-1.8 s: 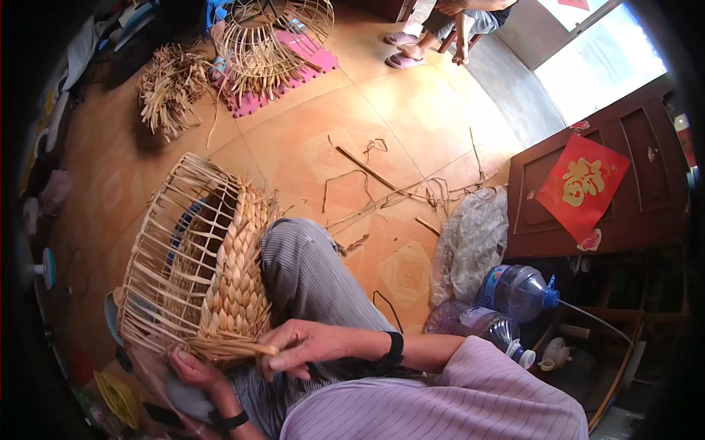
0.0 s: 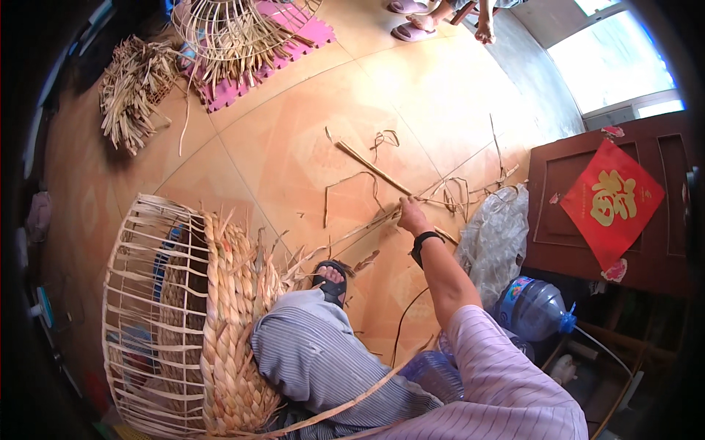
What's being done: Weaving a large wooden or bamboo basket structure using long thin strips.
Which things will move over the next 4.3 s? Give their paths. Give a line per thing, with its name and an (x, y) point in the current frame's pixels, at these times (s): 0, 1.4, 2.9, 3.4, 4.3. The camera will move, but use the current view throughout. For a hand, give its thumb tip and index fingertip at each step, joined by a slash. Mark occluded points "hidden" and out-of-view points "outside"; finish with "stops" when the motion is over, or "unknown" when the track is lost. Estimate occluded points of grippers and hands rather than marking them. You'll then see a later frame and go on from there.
large partly woven basket: (189, 319) (191, 314) (181, 349) stops
thick dried weaving strip: (377, 170) (378, 229) (198, 435) (279, 434) (281, 427)
left hand: (189, 433)/(185, 431) (187, 429)/(177, 424) outside outside/(296, 436) (218, 432)/(209, 432)
right hand: (407, 216)/(405, 201) (381, 277)/(383, 275) outside outside/(238, 435) (243, 422)/(235, 412)

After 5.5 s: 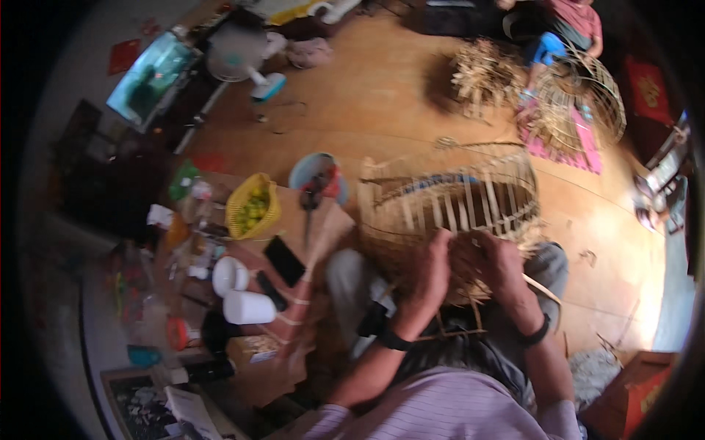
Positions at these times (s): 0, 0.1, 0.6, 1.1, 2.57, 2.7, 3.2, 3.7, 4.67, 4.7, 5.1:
thick dried weaving strip: hidden hidden hidden hidden hidden hidden (482, 251) (509, 251) (542, 208) (540, 211) (484, 139)
right hand: (461, 253)/(468, 241) (462, 255)/(468, 240) (457, 253)/(462, 237) (458, 252)/(463, 242) (466, 254)/(472, 241) (470, 253)/(473, 240) (496, 263)/(490, 245) (479, 287)/(482, 263) (473, 272)/(484, 264) (471, 265)/(483, 257) (456, 211)/(459, 208)

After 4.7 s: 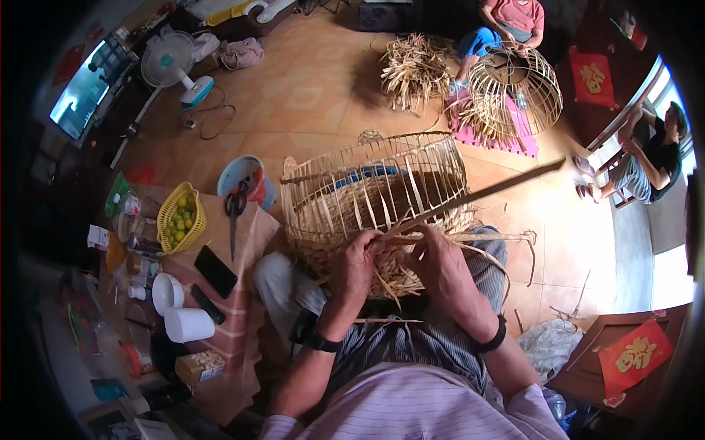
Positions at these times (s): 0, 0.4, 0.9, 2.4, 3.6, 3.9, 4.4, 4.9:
thick dried weaving strip: (474, 196) (408, 127) (331, 177) (353, 176) (382, 205) (410, 206) (431, 235) (446, 228)
left hand: (381, 243)/(377, 235) (376, 249)/(368, 223) (396, 241)/(386, 219) (393, 236)/(381, 226) (359, 239)/(360, 238) (315, 226)/(339, 235) (277, 232)/(312, 236) (263, 233)/(302, 236)
right hand: (402, 256)/(414, 247) (381, 202)/(385, 199) (383, 196)/(383, 198) (408, 214)/(416, 207) (424, 235)/(423, 237) (438, 221)/(434, 231) (479, 219)/(472, 225) (479, 289)/(451, 298)

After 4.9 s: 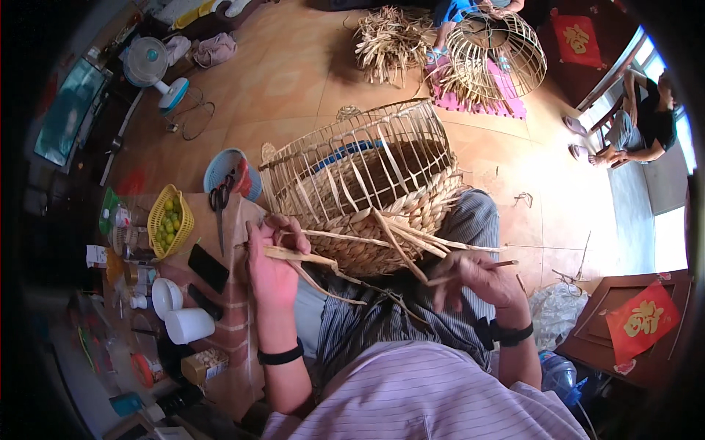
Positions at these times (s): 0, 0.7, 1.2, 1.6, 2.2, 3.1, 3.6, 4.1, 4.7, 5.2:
thick dried weaving strip: (428, 196) (453, 178) (453, 178) (464, 171) (460, 164) (466, 182) (461, 161) (465, 168) (461, 173) (449, 177)
left hand: (241, 224)/(280, 221) (357, 297)/(387, 316) (319, 242)/(336, 249) (360, 213)/(351, 190) (363, 202)/(361, 188) (361, 216)/(360, 210) (357, 224)/(363, 214) (363, 213)/(365, 198) (360, 214)/(368, 198) (363, 215)/(368, 210)
right hand: (469, 257)/(441, 269) (473, 235)/(441, 245) (592, 195)/(585, 187) (402, 210)/(401, 197) (376, 212)/(389, 195) (382, 217)/(395, 211) (412, 216)/(419, 210) (387, 226)/(381, 209) (386, 227)/(387, 211) (392, 237)/(404, 227)

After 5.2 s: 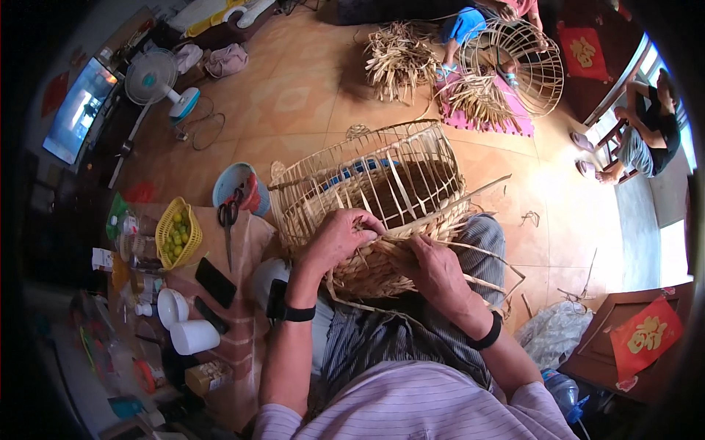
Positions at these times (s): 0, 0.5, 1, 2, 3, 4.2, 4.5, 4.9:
large partly woven basket: (370, 203) (363, 207) (361, 210) (372, 205) (359, 210) stops
thick dried weaving strip: (457, 201) (462, 201) (488, 200) (482, 202) (489, 192) (481, 192) (477, 199) (480, 200)
left hand: (371, 237)/(377, 232) (380, 236)/(381, 221) (378, 228)/(379, 215) (380, 230)/(373, 223) (388, 230)/(391, 219) (372, 229)/(384, 216) (379, 228)/(385, 213) (385, 227)/(385, 212)
right hand: (400, 260)/(411, 250) (398, 268)/(395, 254) (402, 228)/(401, 221) (404, 240)/(406, 231) (410, 233)/(402, 220) (393, 232)/(387, 218) (415, 249)/(396, 225) (402, 239)/(399, 232)

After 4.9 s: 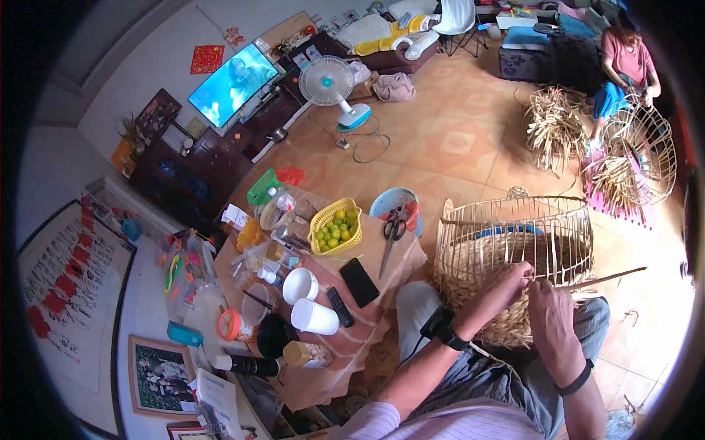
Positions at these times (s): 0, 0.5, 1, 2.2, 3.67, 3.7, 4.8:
right hand: (536, 297)/(536, 290) (531, 299)/(533, 297) (529, 329)/(526, 316) (537, 292)/(541, 286) (540, 290)/(547, 280) (540, 289)/(547, 281) (570, 293)/(576, 283)

